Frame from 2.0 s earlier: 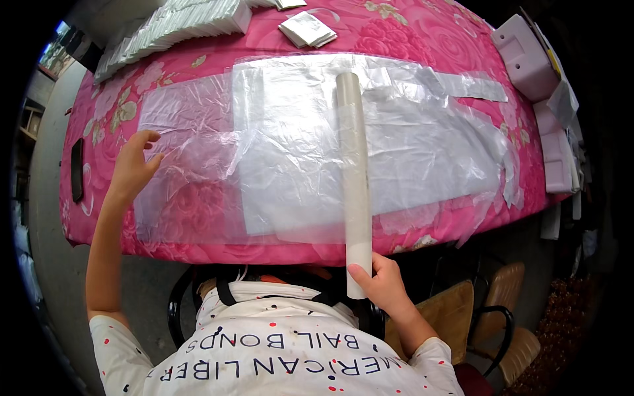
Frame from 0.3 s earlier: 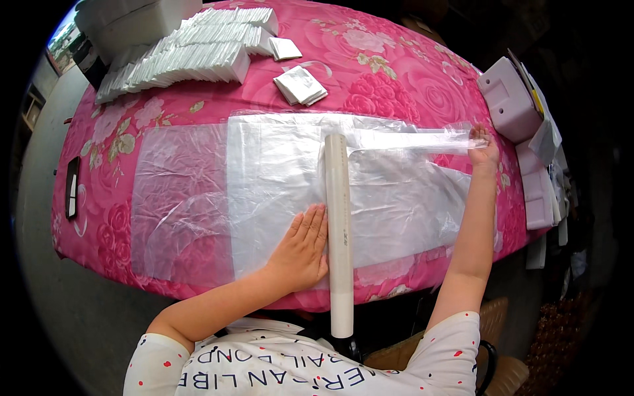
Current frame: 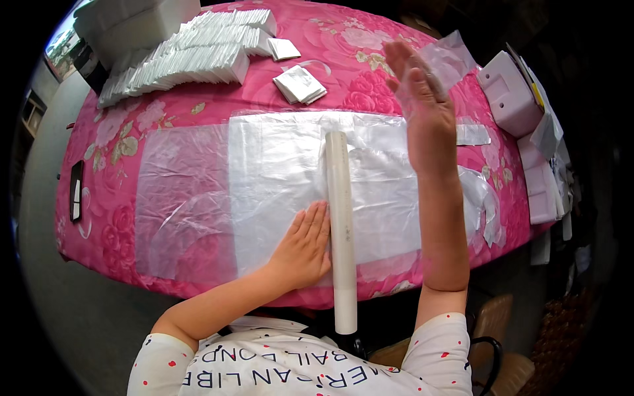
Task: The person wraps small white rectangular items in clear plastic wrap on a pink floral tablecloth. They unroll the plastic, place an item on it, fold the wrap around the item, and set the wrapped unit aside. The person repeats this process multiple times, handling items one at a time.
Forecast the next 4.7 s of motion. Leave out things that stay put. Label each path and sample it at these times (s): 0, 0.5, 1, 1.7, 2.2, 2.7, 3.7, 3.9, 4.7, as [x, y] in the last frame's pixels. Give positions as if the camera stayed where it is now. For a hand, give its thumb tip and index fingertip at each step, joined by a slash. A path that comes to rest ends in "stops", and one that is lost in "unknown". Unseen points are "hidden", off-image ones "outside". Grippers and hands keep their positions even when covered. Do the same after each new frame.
white plastic pipe: [342, 230] [342, 230] [342, 230] [341, 231] [203, 247] [153, 225] [130, 243] [133, 254] [192, 275]
clear plastic bag: [294, 190] [242, 196] [242, 199] [252, 203] [199, 207] [170, 195] [176, 189] [182, 196] [219, 244]
left hand: [326, 252]/[325, 212] [230, 225]/[221, 203] [160, 225]/[139, 203] [301, 135]/[314, 148] [123, 244]/[141, 226] [174, 300]/[144, 272] [143, 332]/[194, 297] [148, 329]/[198, 339] [196, 325]/[198, 311]
right hand: [417, 78]/[399, 54] [246, 246]/[253, 154] [507, 179]/[499, 175] [349, 254]/[346, 217] [192, 303]/[181, 274] [146, 234]/[136, 205] [154, 286]/[142, 256] [161, 305]/[141, 267] [240, 184]/[246, 175]

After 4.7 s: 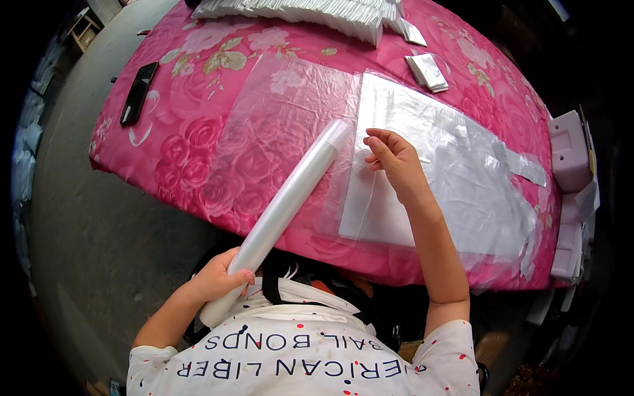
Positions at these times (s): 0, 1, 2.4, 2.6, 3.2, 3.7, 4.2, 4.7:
white plastic pipe: [277, 218] [249, 268] [345, 180] [345, 180] [413, 127] [372, 128] [378, 101] [378, 101]
clear plastic bag: [294, 194] [397, 147] [354, 147] [341, 160] [340, 164] [338, 164] [336, 176] [346, 172]
left hand: [254, 276]/[256, 260] [210, 304]/[225, 291] [314, 262]/[337, 213] [326, 278]/[340, 229] [327, 272]/[344, 226] [318, 258]/[343, 229] [306, 258]/[323, 245] [309, 253]/[324, 244]
right hand: [367, 139]/[365, 133] [453, 111]/[452, 117] [395, 95]/[396, 97] [370, 161]/[369, 137] [429, 166]/[434, 143] [384, 143]/[383, 118] [359, 209]/[340, 189] [359, 223]/[338, 198]

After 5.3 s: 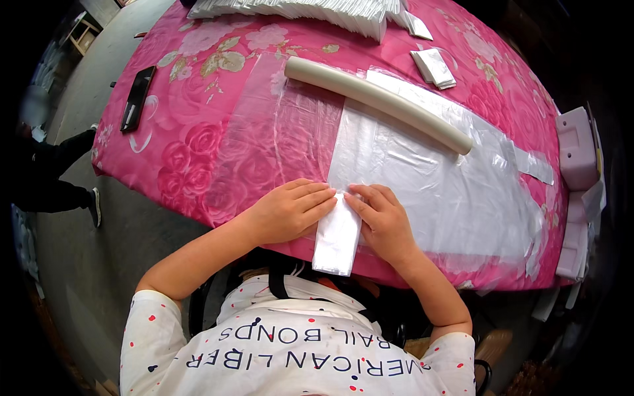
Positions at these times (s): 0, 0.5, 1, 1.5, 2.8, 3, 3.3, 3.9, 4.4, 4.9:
clear plastic bag: [347, 183] [349, 183] [356, 152] [356, 154] [346, 169] [344, 168] [349, 167] [351, 167] [355, 169] [275, 230]
left hand: [317, 221]/[335, 200] [323, 208]/[337, 189] [349, 210]/[352, 164] [347, 204]/[350, 162] [326, 180]/[319, 143] [329, 177]/[314, 140] [347, 185]/[349, 139] unknown
right hand: [359, 215]/[349, 196] [362, 208]/[357, 193] [361, 173]/[364, 185] [362, 186]/[363, 155] [360, 179]/[362, 189] [359, 173]/[363, 189] [359, 171]/[364, 187] [358, 174]/[364, 187] [367, 179]/[374, 164] [257, 236]/[268, 190]

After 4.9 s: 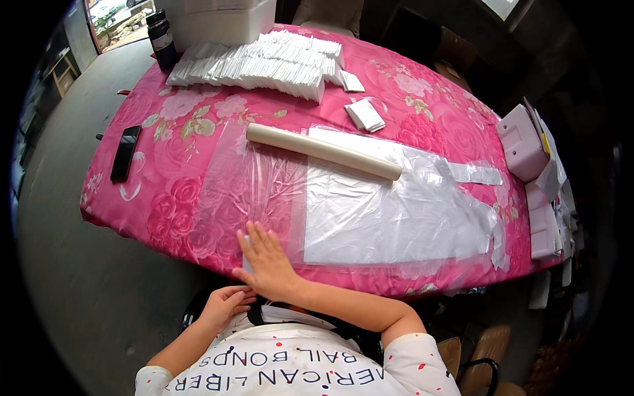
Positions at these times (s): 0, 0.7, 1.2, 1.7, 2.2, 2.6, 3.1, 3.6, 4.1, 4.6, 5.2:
white plastic pipe: [325, 150] [325, 150] [320, 153] [331, 216] [444, 223] [355, 225] [334, 225] [322, 223] [334, 223] [353, 237] [346, 237]
clear plastic bag: [250, 261] [372, 121] [373, 115] stops
clear plastic bag: [332, 203] [332, 203] [327, 201] [336, 204] [339, 202] [331, 204] [328, 206] [340, 207] [330, 204] [320, 208] [279, 206]
left hand: [242, 293]/[249, 288] [251, 246]/[252, 222] [258, 195]/[251, 156] [230, 185]/[226, 148] [222, 164]/[222, 139] [216, 155]/[209, 128] [205, 153]/[199, 127] [199, 145]/[194, 120] [336, 257]/[350, 215] [362, 259]/[364, 239] [223, 204]/[224, 205]
right hand: [235, 269]/[242, 230] [375, 125]/[375, 122] [348, 168]/[348, 143] [329, 255]/[343, 214] [431, 231]/[451, 212] [353, 254]/[374, 219] [350, 240]/[364, 213] [450, 233]/[460, 219] [465, 237]/[471, 241] [356, 277]/[359, 259] [332, 298]/[340, 299]

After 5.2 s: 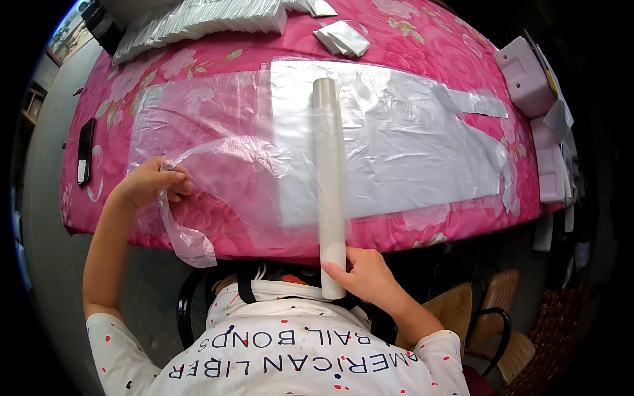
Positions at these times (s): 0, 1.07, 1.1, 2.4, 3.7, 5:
white plastic pipe: [331, 186] [334, 186] [334, 186] [338, 184] [194, 183] [218, 172]
clear plastic bag: [243, 163] [240, 147] [240, 147] [232, 143] [148, 164] [202, 153]
left hand: [180, 177]/[185, 177] [317, 198]/[316, 158] [317, 198]/[316, 158] [323, 189]/[321, 157] [104, 238]/[123, 221] [220, 276]/[229, 256]
right hand: [324, 266]/[335, 262] [338, 209]/[351, 218] [337, 191]/[348, 203] [176, 200]/[173, 156] [191, 236]/[170, 204] [182, 134]/[189, 132]

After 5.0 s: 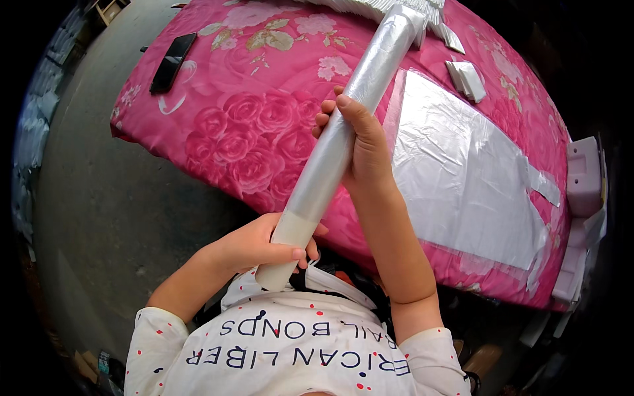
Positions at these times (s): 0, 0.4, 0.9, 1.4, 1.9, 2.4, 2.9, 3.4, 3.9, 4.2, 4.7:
white plastic pipe: [337, 147] [341, 153] [347, 183] [326, 212] [295, 239] [366, 193] [397, 168] [440, 165] [396, 206] [418, 117] [423, 108]
clear plastic bag: [349, 124] [356, 132] [371, 164] [360, 190] [426, 173] [389, 160] [399, 152] [386, 166] [385, 166] [381, 170] [386, 173]
left hand: [308, 249]/[314, 232] [324, 245]/[322, 232] [303, 224]/[306, 235] [284, 247]/[288, 261] [250, 265]/[260, 264] [342, 194]/[357, 165] [355, 260]/[377, 210] [363, 276]/[383, 229] [347, 255]/[373, 241] [348, 256]/[375, 242] [339, 250]/[361, 241]
right hand: [341, 96]/[333, 95] [345, 120]/[343, 109] [399, 122]/[395, 116] [421, 141]/[414, 147] [486, 143]/[483, 145] [447, 116]/[444, 119] [441, 107]/[443, 107] [449, 187]/[459, 162] [414, 220]/[412, 191] [427, 135]/[426, 110] [392, 218]/[377, 195]

